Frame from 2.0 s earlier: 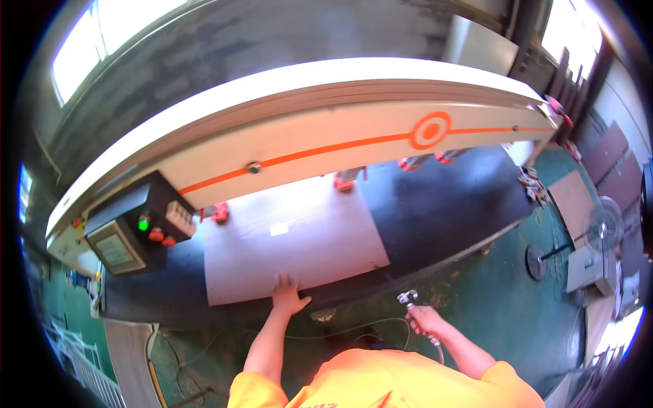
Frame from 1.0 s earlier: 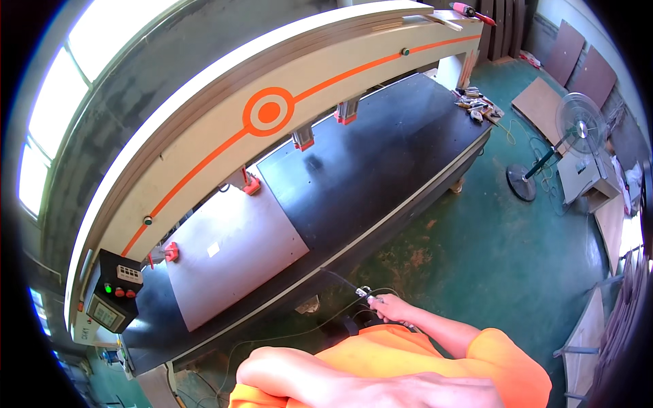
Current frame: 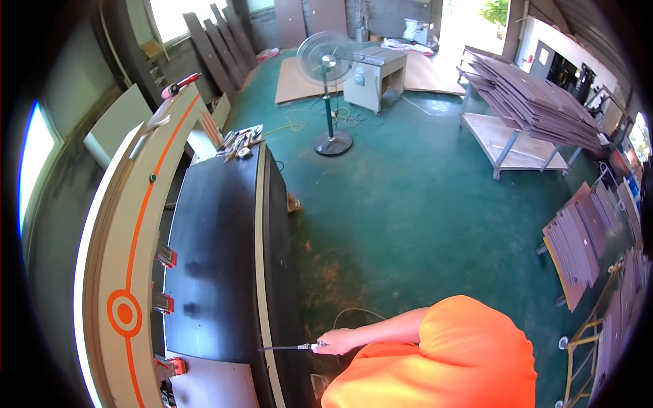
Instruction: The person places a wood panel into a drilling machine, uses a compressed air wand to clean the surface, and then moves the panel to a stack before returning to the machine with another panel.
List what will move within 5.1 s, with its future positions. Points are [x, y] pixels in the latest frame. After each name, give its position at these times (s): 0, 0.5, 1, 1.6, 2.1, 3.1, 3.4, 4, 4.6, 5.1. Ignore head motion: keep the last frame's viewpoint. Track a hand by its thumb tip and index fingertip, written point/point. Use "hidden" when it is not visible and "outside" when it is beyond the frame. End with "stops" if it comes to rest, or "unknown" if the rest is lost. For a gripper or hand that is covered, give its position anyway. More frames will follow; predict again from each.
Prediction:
compressed air wand with hose: [311, 347] [349, 353] [408, 343] [468, 316] [457, 328] [442, 319] [416, 345] [351, 386] [296, 378] [288, 374]
left hand: [313, 385]/[316, 388] [320, 351]/[320, 356] [350, 319]/[348, 324] [351, 274]/[350, 276] [337, 337]/[337, 343] [401, 366]/[396, 368] [390, 402]/[388, 403] outside outside outside
right hand: [315, 351]/[329, 352] [354, 357]/[364, 358] [412, 348]/[418, 347] [470, 321]/[471, 330] [465, 331]/[467, 333] [447, 324]/[450, 326] [423, 348]/[429, 347] [359, 389]/[368, 385] [300, 380]/[310, 378] [294, 376]/[304, 372]

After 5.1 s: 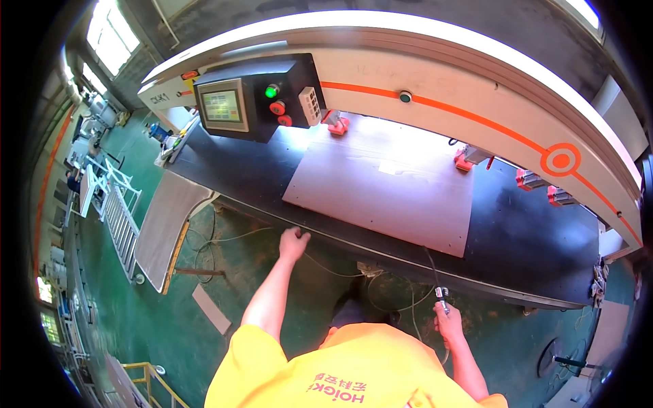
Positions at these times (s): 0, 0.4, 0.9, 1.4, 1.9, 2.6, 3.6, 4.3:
mauve wood panel with white label: [388, 182] [388, 182] [388, 182] [388, 182] [355, 205] [273, 238] [218, 175] [217, 160]
compressed air wand with hose: [442, 298] [426, 298] [425, 290] [464, 240] [400, 285] [354, 239] [253, 212] [236, 196]
left hand: [309, 236]/[300, 238] [305, 201]/[293, 186] [300, 205]/[287, 197] [339, 259]/[328, 251] [357, 283]/[355, 281] [229, 295]/[233, 297] [193, 235]/[203, 215] [191, 215]/[202, 199]
right hand: [438, 305]/[436, 314] [424, 305]/[421, 314] [420, 293]/[424, 303] [464, 246]/[458, 250] [404, 291]/[405, 300] [351, 249]/[359, 261] [248, 223]/[255, 211] [230, 203]/[240, 197]

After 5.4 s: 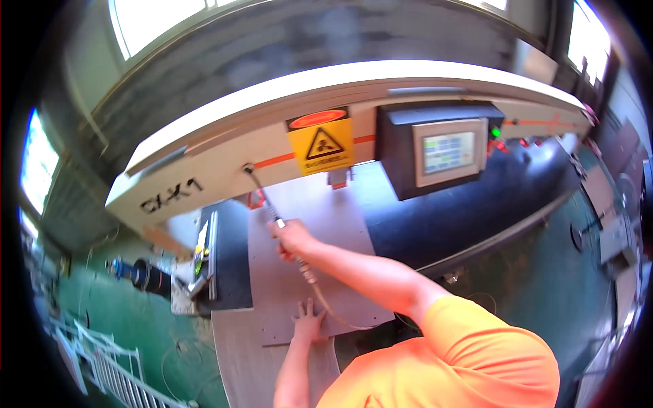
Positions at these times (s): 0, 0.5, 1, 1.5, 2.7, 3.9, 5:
compressed air wand with hose: [276, 218] [336, 263] [435, 312] [442, 289] [416, 354] [419, 357] [409, 341]
left hand: [327, 338]/[325, 311] [325, 340]/[322, 312] [330, 339]/[318, 314] [408, 344]/[396, 325] outside outside outside
right hand: [269, 223]/[275, 238] [332, 267]/[349, 281] [437, 315]/[449, 321] [445, 288]/[453, 296] [420, 358]/[428, 354] [416, 361]/[423, 359] [412, 344]/[419, 343]

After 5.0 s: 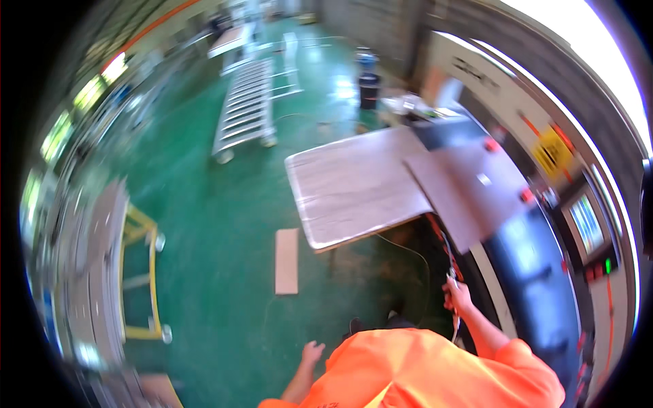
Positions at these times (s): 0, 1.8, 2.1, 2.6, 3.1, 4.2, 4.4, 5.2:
mauve wood panel with white label: [472, 189] [472, 189] [472, 189] [472, 189] [472, 189] [472, 189] [472, 189] [458, 222]
compressed air wand with hose: [451, 277] [525, 262] [524, 258] [524, 261] [519, 263] [515, 262] [513, 279] [549, 278]
left hand: [324, 344]/[316, 341] [391, 287]/[380, 282] [399, 287]/[387, 281] [394, 289]/[382, 284] [395, 302]/[383, 297] [390, 303]/[380, 301] [424, 275]/[416, 274] [400, 275]/[385, 270]
right hand: [450, 279]/[445, 291] [521, 267]/[513, 277] [521, 263]/[512, 273] [520, 265]/[511, 275] [516, 267]/[508, 277] [513, 267]/[508, 278] [512, 281]/[510, 291] [529, 263]/[537, 255]

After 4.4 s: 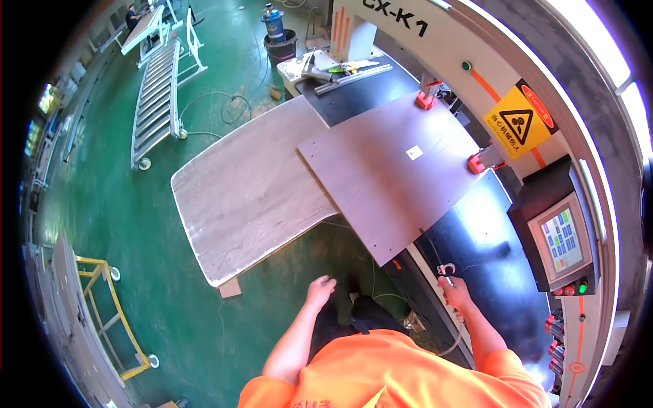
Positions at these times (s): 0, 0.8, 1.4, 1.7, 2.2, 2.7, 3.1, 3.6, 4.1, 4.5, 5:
mauve wood panel with white label: [396, 170] [359, 216] [262, 382] outside outside outside outside outside outside outside outside
compressed air wand with hose: [447, 273] [500, 250] hidden hidden hidden hidden hidden hidden hidden hidden hidden
left hand: [334, 281]/[328, 277] [301, 294]/[286, 289] outside outside outside outside outside outside outside unknown
right hand: [447, 273]/[447, 283] [473, 234]/[482, 222] [325, 281]/[331, 266] [219, 358]/[220, 346] outside outside outside outside unknown

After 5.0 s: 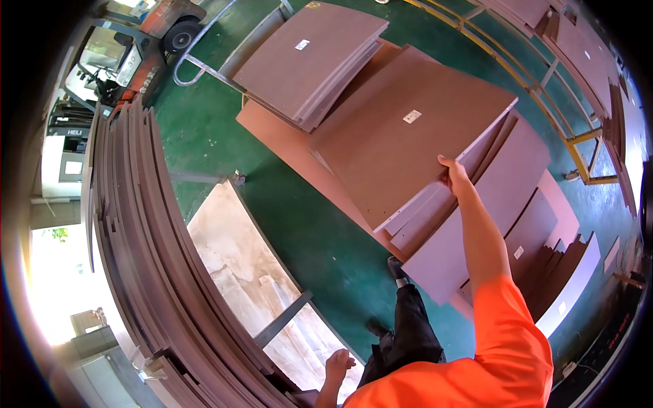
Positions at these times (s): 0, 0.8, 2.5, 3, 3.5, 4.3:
left hand: [345, 351]/[349, 352] [387, 360]/[385, 358] [620, 294]/[617, 288] [635, 237]/[633, 238] unknown
right hand: [444, 163]/[445, 164] [450, 367]/[454, 357] [591, 337]/[588, 335] [640, 263]/[639, 262] [636, 243]/[636, 244] unknown

